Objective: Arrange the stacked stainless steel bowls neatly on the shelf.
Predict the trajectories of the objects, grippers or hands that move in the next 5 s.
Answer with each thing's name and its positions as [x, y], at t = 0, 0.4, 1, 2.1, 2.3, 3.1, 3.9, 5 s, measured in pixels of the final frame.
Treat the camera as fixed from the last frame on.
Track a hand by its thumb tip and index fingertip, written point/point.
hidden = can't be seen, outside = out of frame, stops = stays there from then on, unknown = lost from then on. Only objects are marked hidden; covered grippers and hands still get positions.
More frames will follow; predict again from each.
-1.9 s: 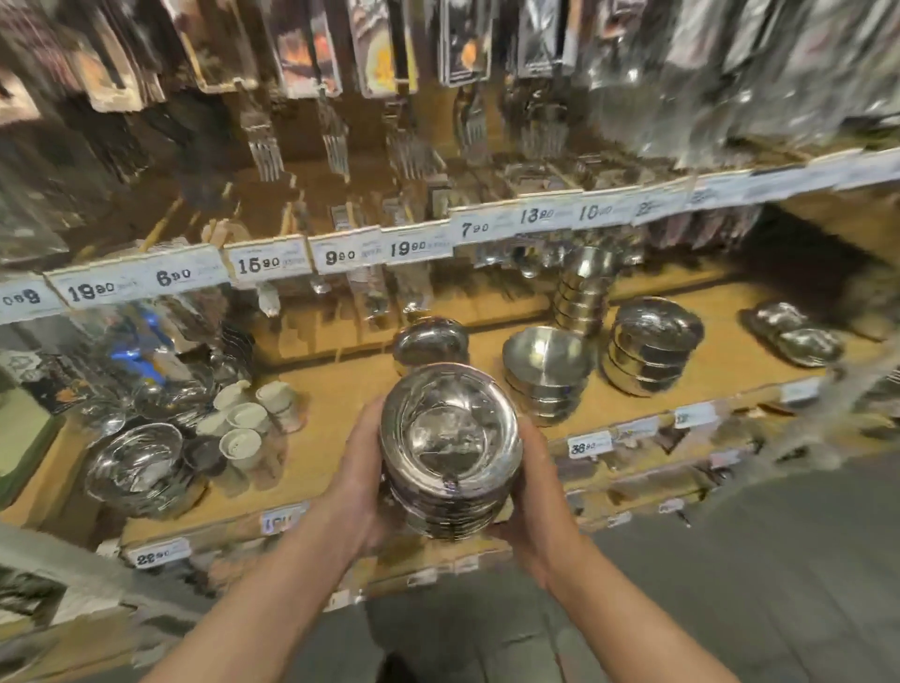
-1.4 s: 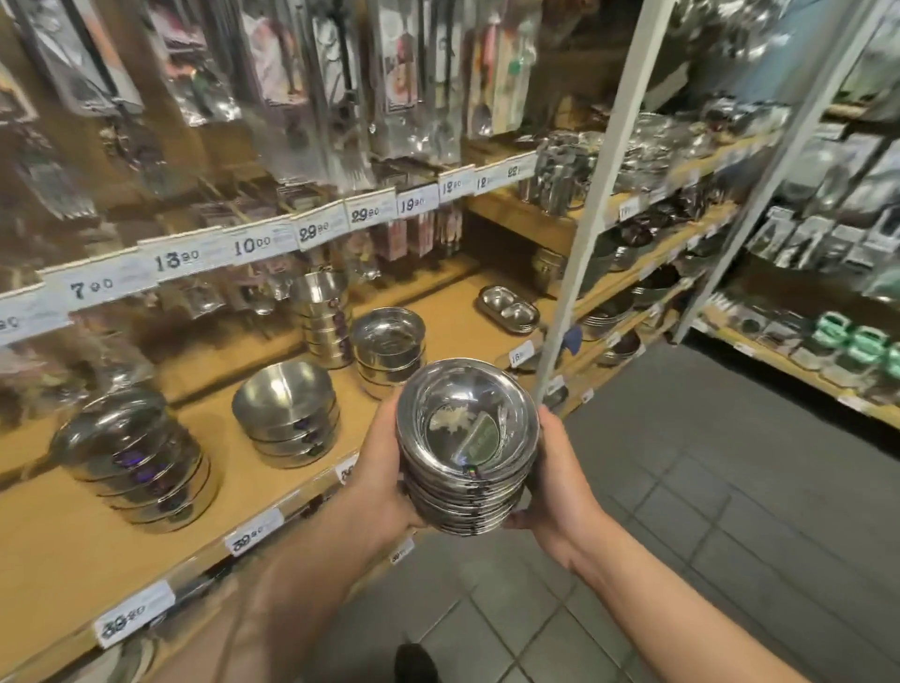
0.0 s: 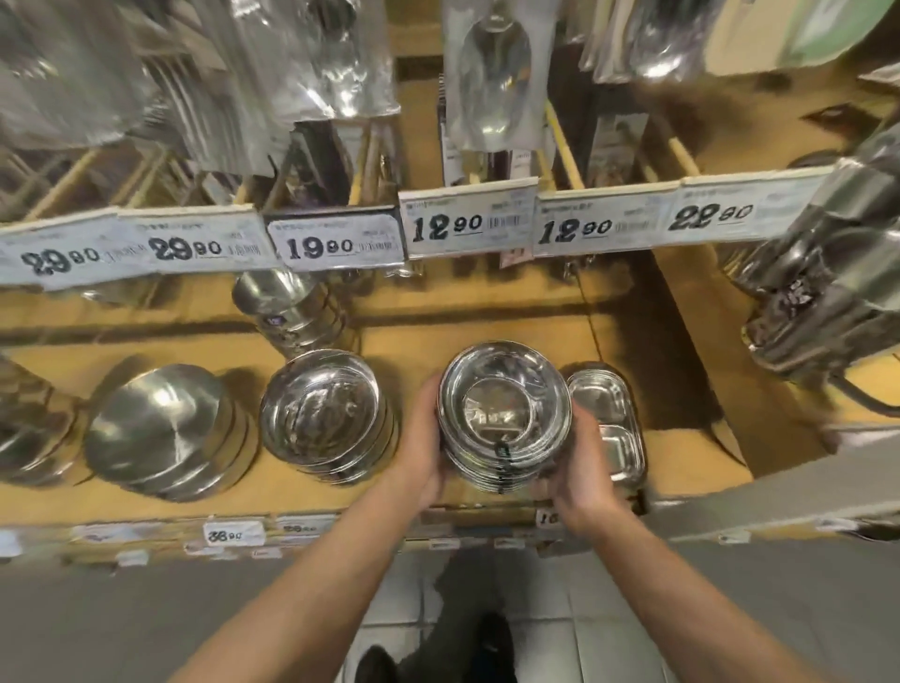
short stack of polished steel bowls: [329, 415] [329, 415] [329, 415] [329, 415] [329, 415] [336, 413] [179, 515] outside
left hand: [442, 372]/[481, 386] [437, 359]/[478, 384] [372, 479]/[382, 488] [161, 498]/[184, 493] [100, 505]/[118, 501] [262, 387]/[309, 399] [116, 480]/[140, 517] outside
right hand: [565, 398]/[532, 399] [563, 394]/[525, 394] [538, 449]/[536, 424] [305, 501]/[300, 492] [286, 492]/[276, 492] [388, 380]/[378, 385] [237, 478]/[194, 500] outside

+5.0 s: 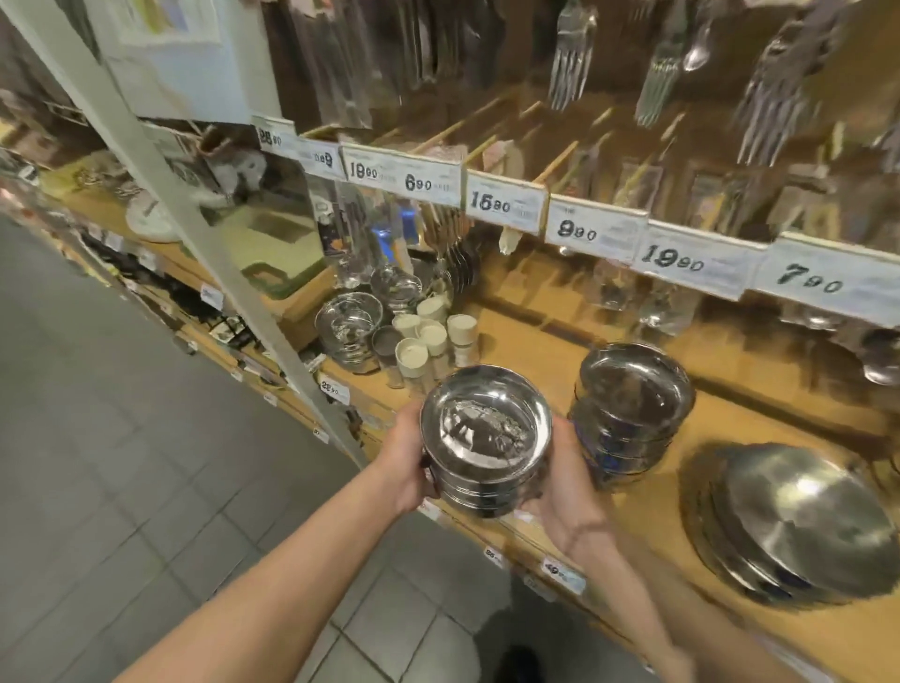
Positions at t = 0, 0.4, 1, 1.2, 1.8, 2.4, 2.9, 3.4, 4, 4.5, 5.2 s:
short stack of polished steel bowls: [485, 438] [485, 401] [503, 385] [501, 384] [492, 371] [493, 376] stops
stack of three brushed steel bowls: [792, 524] [792, 524] [792, 524] [792, 524] [792, 524] [792, 524] [792, 524] [792, 524] [792, 524] [792, 524] [743, 401]
left hand: [430, 401]/[471, 423] [434, 377]/[466, 398] [461, 364]/[487, 383] [460, 368]/[480, 379] [458, 359]/[477, 365] [451, 362]/[469, 362] [452, 357]/[472, 361] [444, 368]/[451, 371] [617, 563]/[626, 579] [723, 531]/[734, 544] [686, 414]/[711, 413]
right hand: [548, 405]/[506, 413] [542, 382]/[520, 387] [554, 388]/[521, 375] [549, 386]/[526, 374] [538, 368]/[510, 352] [536, 379]/[512, 370] [534, 376]/[517, 368] [533, 399]/[511, 397] outside outside/[894, 595] [801, 402]/[763, 404]

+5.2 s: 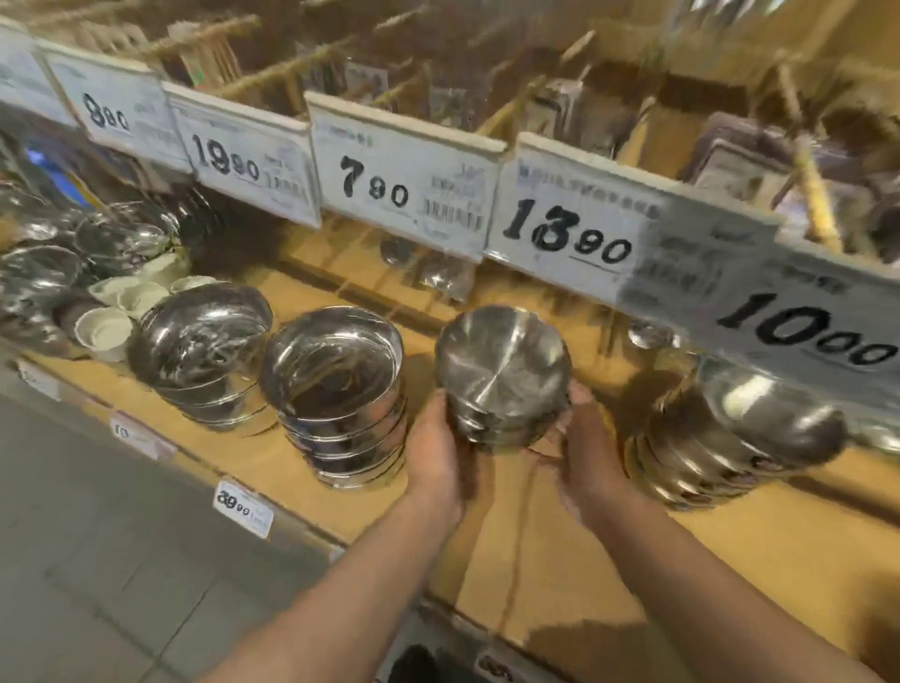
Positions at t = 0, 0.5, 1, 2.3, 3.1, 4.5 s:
stack of three brushed steel bowls: [502, 375] [483, 359] stops
tall stack of small brushed steel bowls: [731, 434] [731, 434] [731, 434] [789, 583] [818, 629] [824, 620]
left hand: [445, 393]/[478, 390] [471, 431]/[471, 413] [589, 496]/[608, 514] [773, 517]/[762, 544] [780, 558]/[783, 601] outside
right hand: [558, 373]/[527, 376] [562, 404]/[550, 406] [783, 531]/[747, 538] outside/[813, 571] outside/[843, 605] outside

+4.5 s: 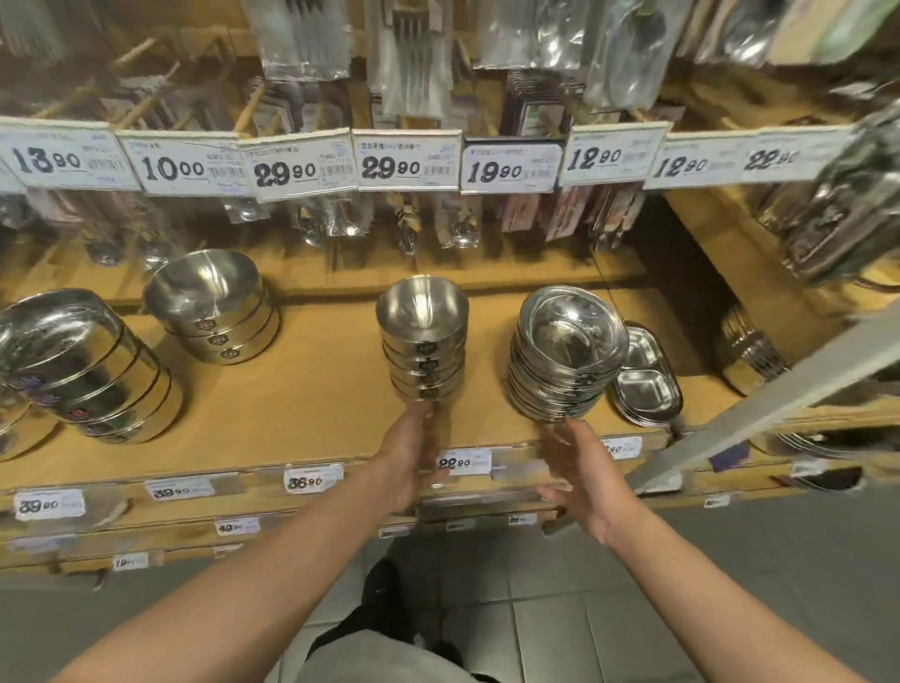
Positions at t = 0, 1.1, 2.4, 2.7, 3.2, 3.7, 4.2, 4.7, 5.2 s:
tall stack of polished steel bowls: [87, 365] [87, 365] [90, 360] [117, 363] [270, 350] [269, 337] stops
left hand: [432, 399]/[450, 423] [485, 385]/[487, 399] [22, 345]/[82, 366] [53, 348]/[108, 366] [223, 326]/[266, 352] [224, 316]/[266, 339] [158, 355]/[192, 381] [78, 358]/[118, 372] [134, 301]/[155, 308]
right hand: [561, 417]/[537, 427] [607, 397]/[576, 402] [115, 328]/[133, 339] [146, 339]/[157, 343] [307, 325]/[298, 336] [310, 315]/[302, 321] [313, 410]/[297, 426] [175, 397]/[156, 406] [187, 336]/[172, 338]

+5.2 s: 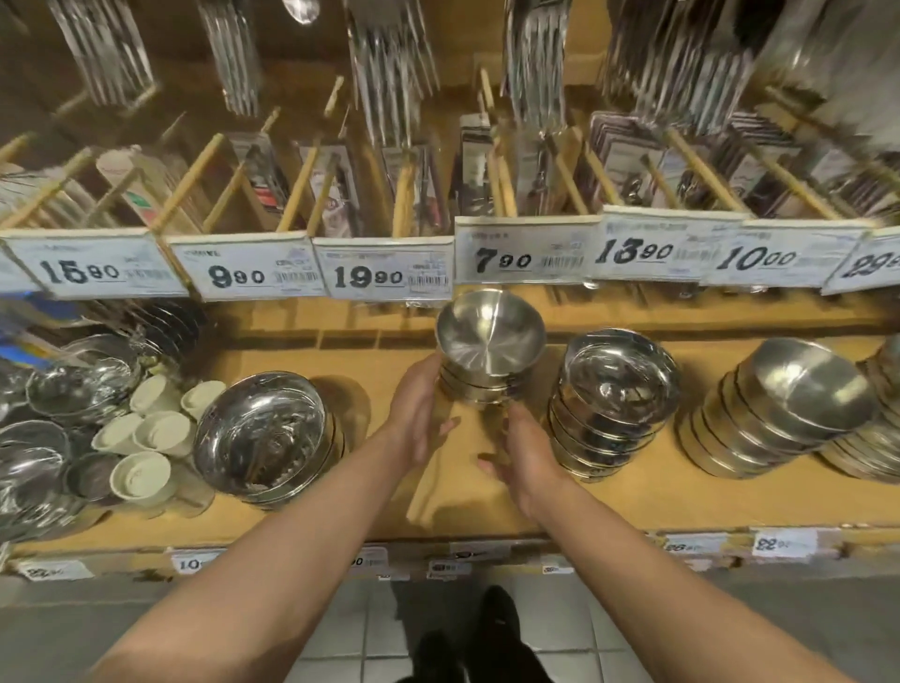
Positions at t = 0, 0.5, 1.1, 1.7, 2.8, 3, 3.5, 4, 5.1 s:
stack of three brushed steel bowls: [489, 345] [489, 349] [475, 361] [434, 434] [441, 424] stops
left hand: [448, 353]/[455, 358] [482, 353]/[468, 339] [459, 377]/[459, 356] [405, 456]/[413, 437] [383, 410]/[409, 401] [379, 415]/[418, 414] [375, 424]/[399, 439] [371, 419]/[388, 418] [384, 438]/[404, 438]
right hand: [505, 394]/[482, 394] [507, 397]/[486, 399] [512, 412]/[492, 416] [491, 425]/[473, 431] [496, 423]/[471, 419] [492, 418]/[469, 407] [496, 398]/[478, 415] [494, 394]/[473, 402] [507, 426]/[483, 435]

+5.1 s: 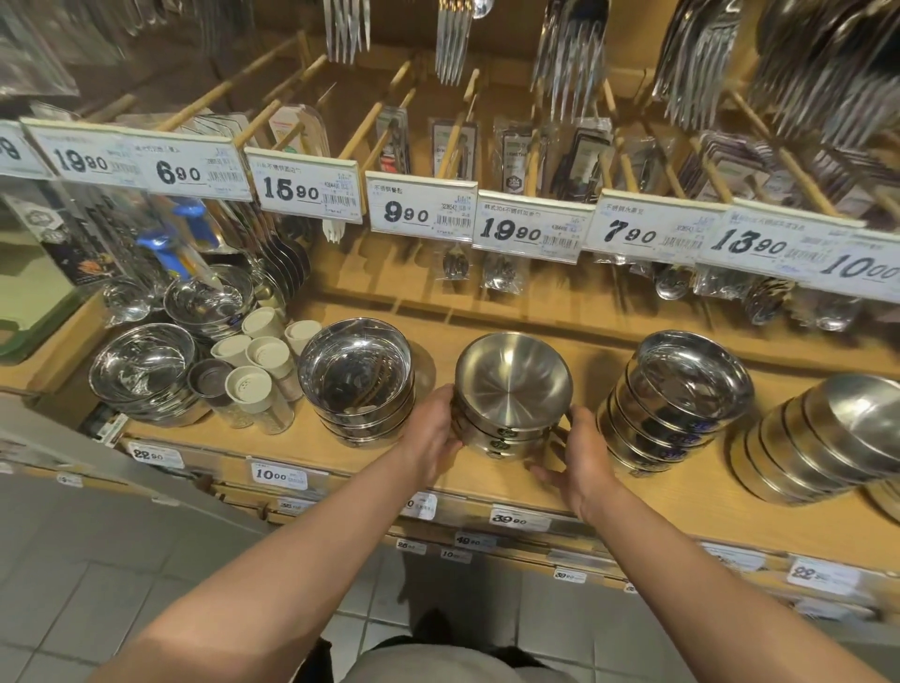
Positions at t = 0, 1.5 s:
short stack of polished steel bowls: [357, 380] [378, 357]
left hand: [458, 393]/[476, 397] [320, 348]/[349, 357]
right hand: [570, 405]/[547, 409] [420, 360]/[396, 360]

